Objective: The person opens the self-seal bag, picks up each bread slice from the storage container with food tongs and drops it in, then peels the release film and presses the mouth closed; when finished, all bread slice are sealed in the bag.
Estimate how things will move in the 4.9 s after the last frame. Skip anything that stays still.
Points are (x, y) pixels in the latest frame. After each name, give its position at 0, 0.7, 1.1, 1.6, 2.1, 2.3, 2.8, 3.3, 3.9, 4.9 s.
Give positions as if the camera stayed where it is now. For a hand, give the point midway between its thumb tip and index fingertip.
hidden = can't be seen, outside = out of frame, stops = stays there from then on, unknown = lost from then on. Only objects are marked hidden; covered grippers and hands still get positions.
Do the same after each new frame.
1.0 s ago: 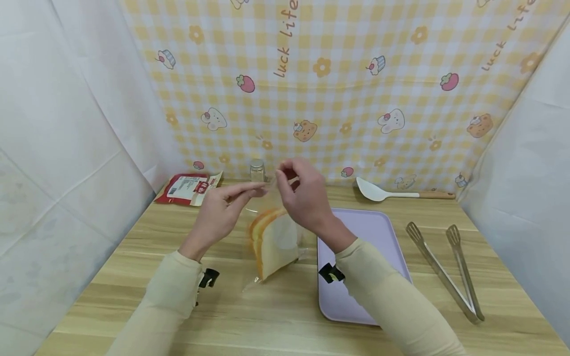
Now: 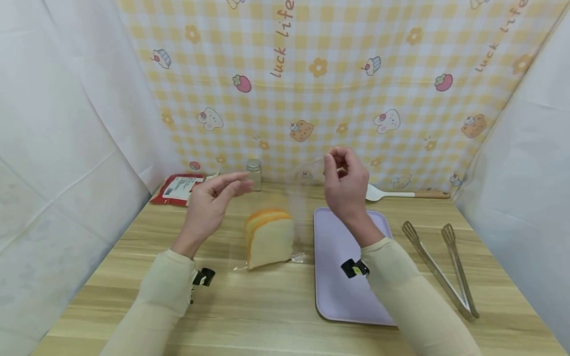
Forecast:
thin transparent release film strip: (305, 165) (338, 165) (351, 165) (363, 171) (393, 181) hidden hidden hidden hidden hidden
left hand: (240, 179) (233, 180) (230, 181) stops
right hand: (324, 156) (367, 155) (391, 153) (415, 154) (429, 163) (441, 170) (467, 217) (432, 244) (411, 248) (313, 181)

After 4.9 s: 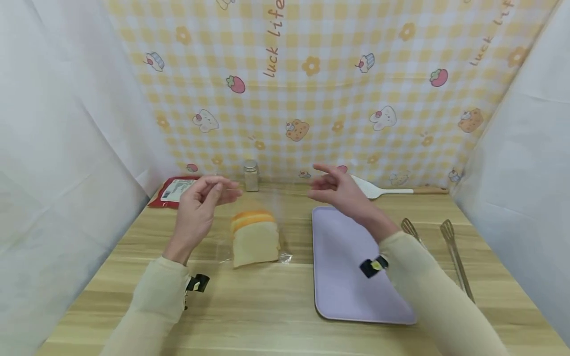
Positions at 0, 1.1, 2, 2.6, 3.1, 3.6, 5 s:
clear self-seal bag with bread slices: (255, 229) (254, 229) (257, 229) (262, 228) stops
left hand: (222, 184) (213, 184) (212, 189) (218, 190) (218, 191) (216, 190) (215, 196)
right hand: (309, 180) (284, 187) (290, 187) (297, 186) (300, 185) stops

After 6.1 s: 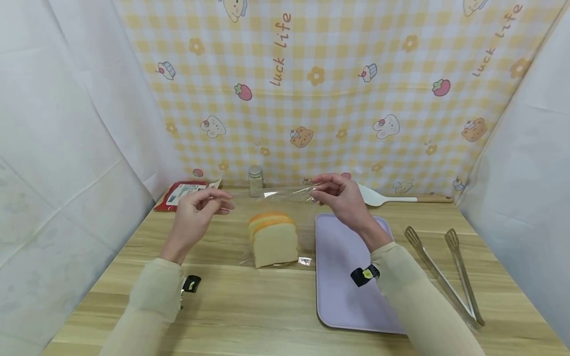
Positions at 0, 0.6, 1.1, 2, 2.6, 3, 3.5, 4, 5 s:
left hand: (219, 198) (232, 182) (237, 194) (240, 196) (245, 199) (239, 200) (236, 200) (230, 199) (234, 205)
right hand: (309, 189) (308, 188) (308, 188) (267, 190) (255, 206) (280, 207) (296, 204) (302, 198) (304, 207)

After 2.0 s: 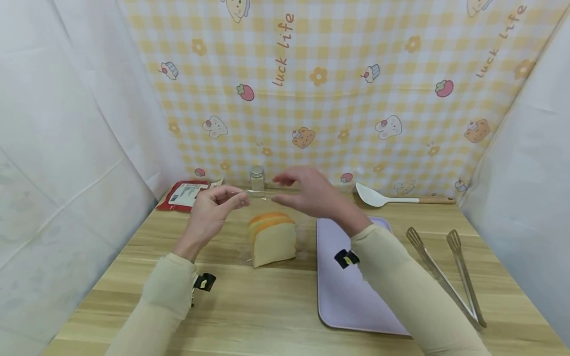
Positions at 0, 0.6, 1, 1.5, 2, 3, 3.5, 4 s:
left hand: (242, 196) (247, 199) (241, 200) (238, 200) (232, 199) (236, 205) (239, 218) (238, 229)
right hand: (269, 191) (257, 206) (282, 207) (298, 204) (304, 199) (306, 208) (302, 229) (303, 227)

